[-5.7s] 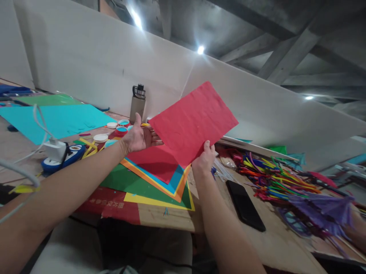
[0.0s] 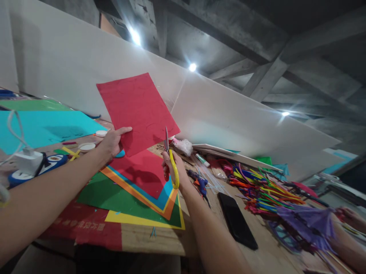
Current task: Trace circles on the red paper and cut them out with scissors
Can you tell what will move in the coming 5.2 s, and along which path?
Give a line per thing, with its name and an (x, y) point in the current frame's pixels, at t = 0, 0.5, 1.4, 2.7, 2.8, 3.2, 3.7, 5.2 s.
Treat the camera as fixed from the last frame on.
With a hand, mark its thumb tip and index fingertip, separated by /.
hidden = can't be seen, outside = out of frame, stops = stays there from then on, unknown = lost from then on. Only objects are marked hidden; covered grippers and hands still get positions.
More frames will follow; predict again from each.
left hand: (132, 129)/(130, 126) (132, 129)/(130, 125) (132, 128)/(132, 124) (134, 129)/(131, 122) (134, 129)/(131, 122) (136, 132)/(133, 121) (136, 131)/(133, 120) (138, 132)/(137, 125)

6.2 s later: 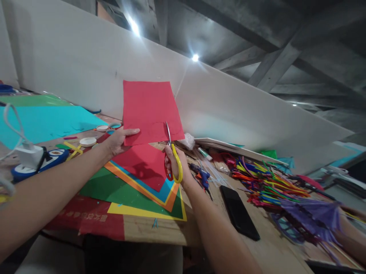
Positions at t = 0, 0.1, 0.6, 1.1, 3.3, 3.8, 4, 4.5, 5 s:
red paper sheet with traced circles: (152, 112) (150, 109) (152, 107) (151, 106) hidden (153, 132) (163, 127) (158, 114) (140, 109)
yellow-handled scissors: (172, 148) (171, 148) (172, 148) (173, 147) (185, 144) (184, 149) (188, 148) (181, 145) (166, 151)
right hand: (166, 144)/(164, 152) (167, 144)/(164, 152) (168, 144)/(164, 151) (168, 143)/(165, 151) (174, 142)/(178, 142) (171, 147)/(175, 145) (176, 144)/(183, 143) (168, 148)/(174, 140) (160, 153)/(164, 158)

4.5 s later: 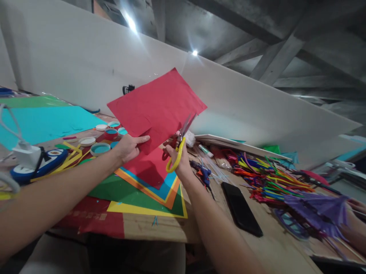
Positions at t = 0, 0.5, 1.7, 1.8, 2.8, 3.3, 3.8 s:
red paper sheet with traced circles: (156, 111) (137, 107) (151, 116) (149, 117) (146, 119) (145, 116) (146, 121)
yellow-handled scissors: (180, 142) (165, 149) (161, 151) (161, 151) (160, 150) (159, 152) (158, 153)
left hand: (152, 135)/(150, 123) (136, 126)/(134, 115) (144, 136)/(144, 126) (145, 137)/(144, 126) (146, 140)/(145, 132) (143, 141)/(144, 132) (140, 141)/(143, 132)
right hand: (166, 145)/(172, 137) (159, 151)/(163, 155) (154, 152)/(159, 159) (155, 151)/(159, 158) (153, 153)/(160, 160) (151, 154)/(159, 161) (151, 156)/(158, 164)

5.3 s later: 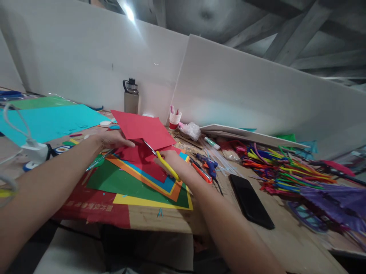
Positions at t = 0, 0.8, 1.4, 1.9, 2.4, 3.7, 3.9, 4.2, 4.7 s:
red paper sheet with traced circles: (143, 132) (137, 113) (148, 105) (155, 103) (158, 103) (162, 104) (163, 104) (160, 111) (154, 117)
yellow-handled scissors: (158, 155) (160, 147) (164, 142) (166, 139) (166, 140) (166, 140) (165, 140) (163, 142) (160, 144)
left hand: (134, 147)/(140, 135) (137, 119)/(136, 118) (146, 118)/(148, 118) (152, 118)/(154, 119) (148, 118)/(149, 112) (148, 121)/(146, 117) (145, 117)/(147, 114) (145, 117)/(144, 116) (142, 118)/(141, 110)
right hand: (153, 161)/(158, 166) (154, 150)/(159, 156) (155, 142)/(156, 147) (160, 138)/(158, 143) (161, 138)/(159, 144) (158, 139)/(158, 145) (158, 141)/(159, 147) (158, 141)/(157, 148) (155, 144)/(154, 150)

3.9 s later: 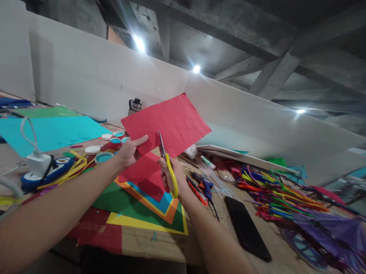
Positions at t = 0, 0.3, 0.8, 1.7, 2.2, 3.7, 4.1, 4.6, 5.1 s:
red paper sheet with traced circles: (167, 126) (163, 131) (157, 136) (168, 137) (163, 143) (162, 147) (159, 146) (161, 149) (163, 154)
yellow-handled scissors: (166, 158) (163, 160) (161, 162) (162, 163) (160, 164) (162, 164) stops
left hand: (150, 136)/(151, 133) (149, 136)/(148, 134) (146, 136)/(146, 128) (148, 141)/(149, 131) (145, 137)/(145, 134) (149, 141)/(150, 138) stops
right hand: (160, 159)/(159, 164) (159, 159)/(157, 165) (157, 161)/(154, 167) (156, 162)/(156, 169) (152, 165)/(153, 169) (154, 164)/(157, 170) (154, 165)/(157, 171) (158, 162)/(159, 171) (159, 161)/(160, 170)

